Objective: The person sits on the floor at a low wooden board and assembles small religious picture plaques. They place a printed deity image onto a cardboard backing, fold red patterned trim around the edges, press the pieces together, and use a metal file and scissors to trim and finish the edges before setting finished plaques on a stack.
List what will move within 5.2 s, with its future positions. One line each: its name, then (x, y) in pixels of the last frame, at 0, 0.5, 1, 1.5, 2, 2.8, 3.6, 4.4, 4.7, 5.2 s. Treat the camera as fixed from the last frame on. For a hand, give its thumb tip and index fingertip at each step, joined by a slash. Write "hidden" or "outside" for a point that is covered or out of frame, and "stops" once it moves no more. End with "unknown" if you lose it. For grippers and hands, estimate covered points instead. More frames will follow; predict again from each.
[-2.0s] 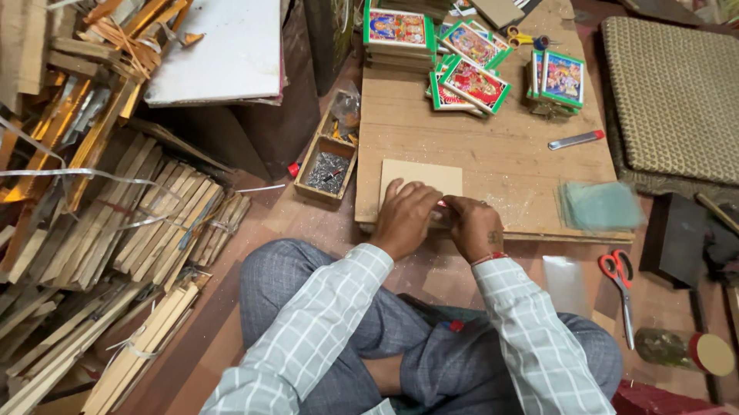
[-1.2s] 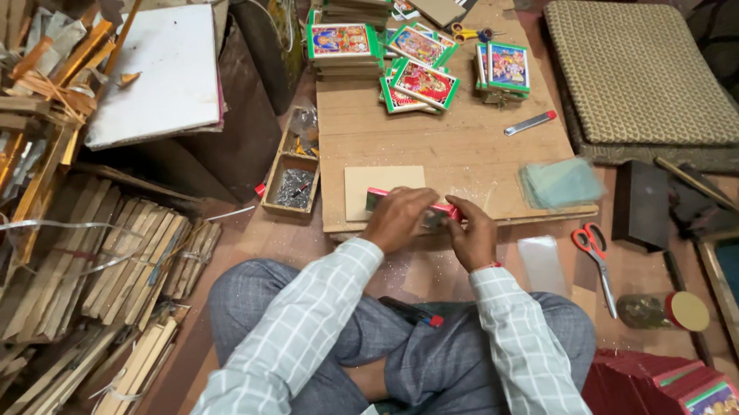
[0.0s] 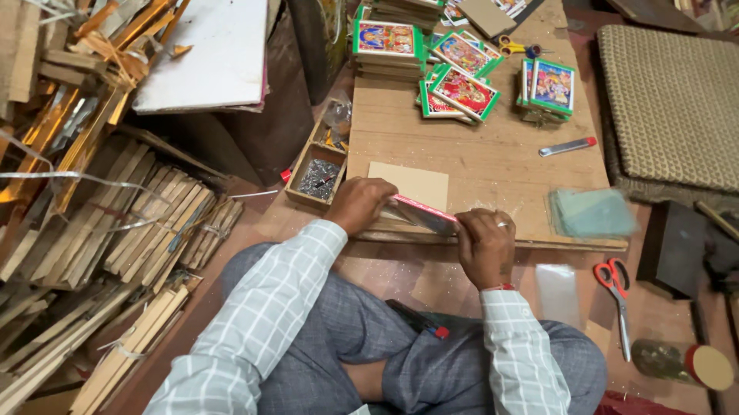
deity picture plaque with green and red edging: (421, 214) (436, 207) (426, 216) (424, 215) (421, 212) (424, 214) stops
small roll of red tape: (459, 249) (450, 261) (436, 267) (434, 267) (431, 267) hidden hidden hidden hidden hidden
left hand: (386, 196)/(393, 193) (393, 204)/(390, 188) (414, 245)/(412, 245) (420, 254)/(415, 251) (437, 279)/(434, 270) (396, 253)/(381, 255) (403, 247)/(399, 246) (403, 251)/(400, 254) (401, 251)/(400, 256) (408, 250)/(410, 255)
right hand: (456, 222)/(457, 218) (456, 230)/(454, 229) (444, 239)/(439, 238) (441, 237)/(436, 237) (437, 235)/(431, 237) (443, 237)/(438, 236) (447, 254)/(449, 250) (450, 252)/(453, 242) (453, 248)/(455, 239) (420, 247)/(454, 235)

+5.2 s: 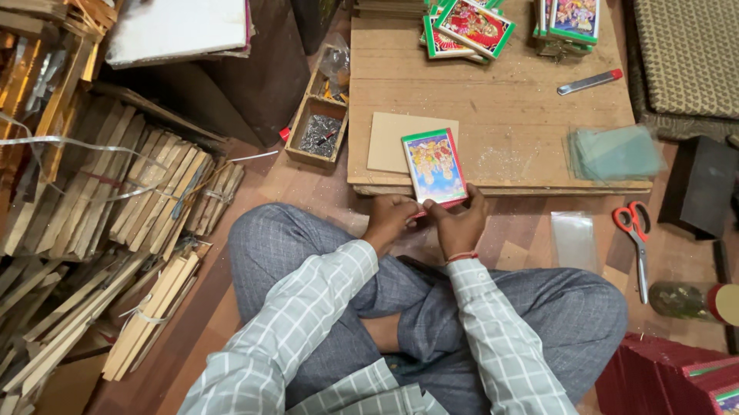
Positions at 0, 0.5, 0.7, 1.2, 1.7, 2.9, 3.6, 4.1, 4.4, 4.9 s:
deity picture plaque with green and red edging: (434, 168) (435, 168) (440, 172) (442, 168) (442, 163) (437, 164) (432, 139) (430, 140) (426, 139) (436, 139)
small roll of red tape: hidden hidden (424, 222) (428, 153) (457, 154) hidden hidden hidden hidden hidden
left hand: (417, 205)/(419, 210) (418, 207)/(420, 210) (424, 211)/(427, 214) (433, 159)/(423, 133) (447, 149)/(439, 148) (439, 146)/(433, 139) (421, 119)/(421, 122) (421, 121)/(419, 123) (422, 116)/(422, 119) (426, 122)/(424, 128)
right hand: (429, 201)/(465, 186) (463, 198)/(469, 196) (433, 204)/(433, 205) (469, 174)/(469, 173) (456, 162)/(462, 154) (451, 146)/(451, 150) (454, 125)/(455, 131) (454, 122)/(456, 128) (448, 132)/(452, 116) (463, 149)/(453, 139)

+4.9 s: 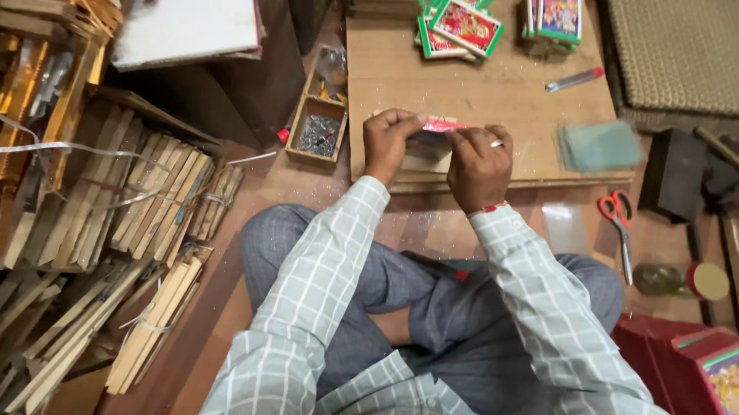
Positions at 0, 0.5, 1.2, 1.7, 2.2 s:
deity picture plaque with green and red edging: (432, 136) (416, 148) (400, 161) (420, 147) (432, 147)
small roll of red tape: hidden (468, 156) (458, 182) (465, 139) (475, 139)
dark utility knife with red end cap: (435, 265) (435, 265) (435, 265) (411, 256) (479, 183)
left hand: (420, 120)/(419, 125) (416, 142)/(413, 142) (419, 180)/(417, 175) (409, 125)/(406, 126) (418, 138)/(420, 137)
right hand: (460, 146)/(450, 137) (478, 197)/(487, 184) (453, 208)/(481, 183) (418, 258)/(428, 253) (478, 201)/(490, 178)

